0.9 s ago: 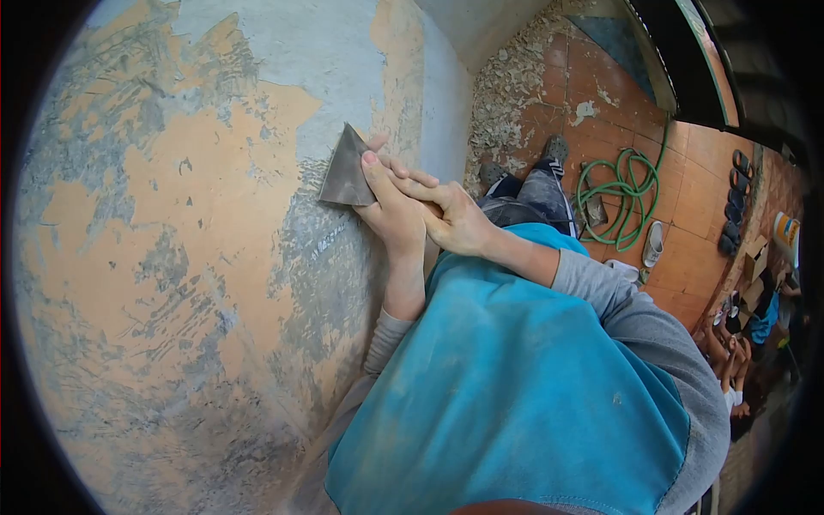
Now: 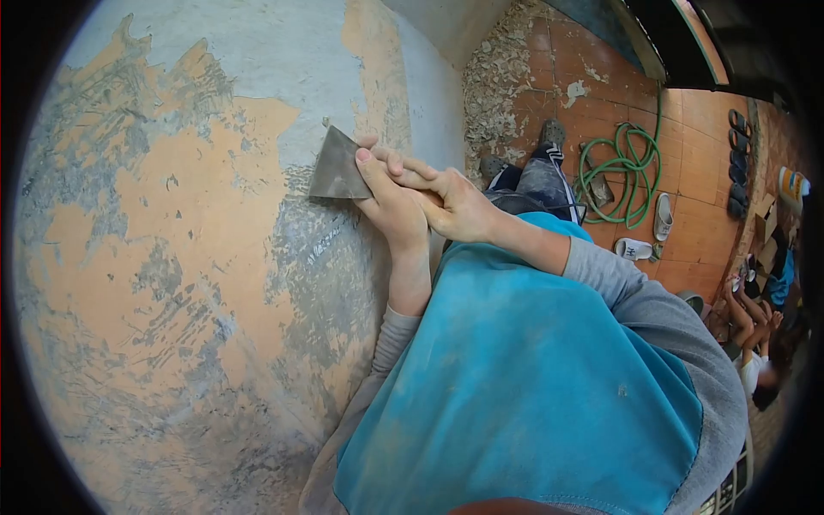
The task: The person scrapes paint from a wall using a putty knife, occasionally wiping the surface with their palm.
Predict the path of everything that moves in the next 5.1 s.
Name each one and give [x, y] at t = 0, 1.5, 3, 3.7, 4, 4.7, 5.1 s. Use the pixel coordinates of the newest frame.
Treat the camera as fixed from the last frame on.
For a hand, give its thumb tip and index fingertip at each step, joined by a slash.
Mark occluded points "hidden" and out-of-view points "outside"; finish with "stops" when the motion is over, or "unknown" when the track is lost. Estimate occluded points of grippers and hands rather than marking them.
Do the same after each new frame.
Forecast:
metal putty knife: [346, 173] [371, 177] [367, 159] [373, 162] [364, 156] [369, 162] [370, 160]
left hand: [362, 155]/[377, 140] [391, 158]/[398, 153] [352, 155]/[397, 158] [350, 158]/[389, 160] [340, 160]/[381, 166] [347, 151]/[388, 172] [344, 149]/[388, 171]
right hand: [410, 205]/[386, 182] [419, 204]/[394, 185] [405, 188]/[390, 167] [404, 199]/[391, 187] [392, 198]/[379, 185] [395, 191]/[390, 203] [399, 191]/[397, 210]

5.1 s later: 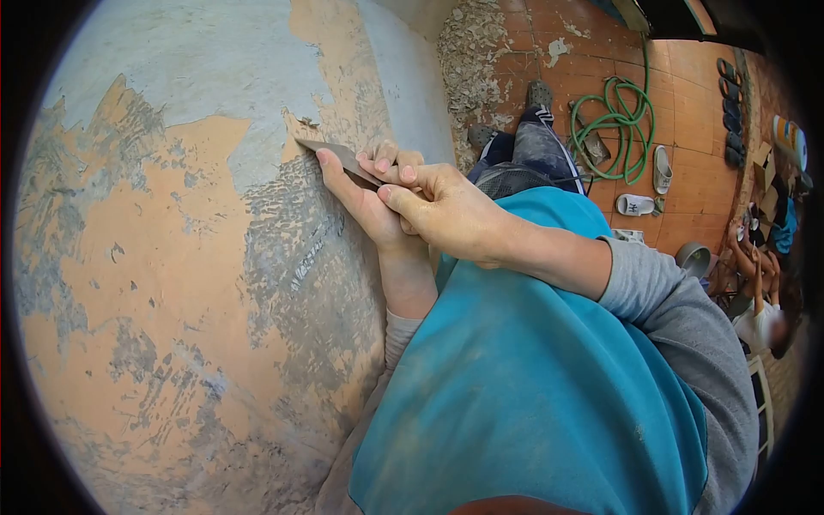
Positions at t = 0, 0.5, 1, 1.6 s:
metal putty knife: [342, 160] [339, 132] [348, 127] [338, 165]
left hand: [310, 152]/[366, 168] [304, 131]/[355, 144] [321, 114]/[363, 123] [350, 160]/[369, 143]
right hand: [380, 190]/[383, 210] [366, 168]/[364, 174] [382, 155]/[367, 136] [396, 214]/[368, 178]

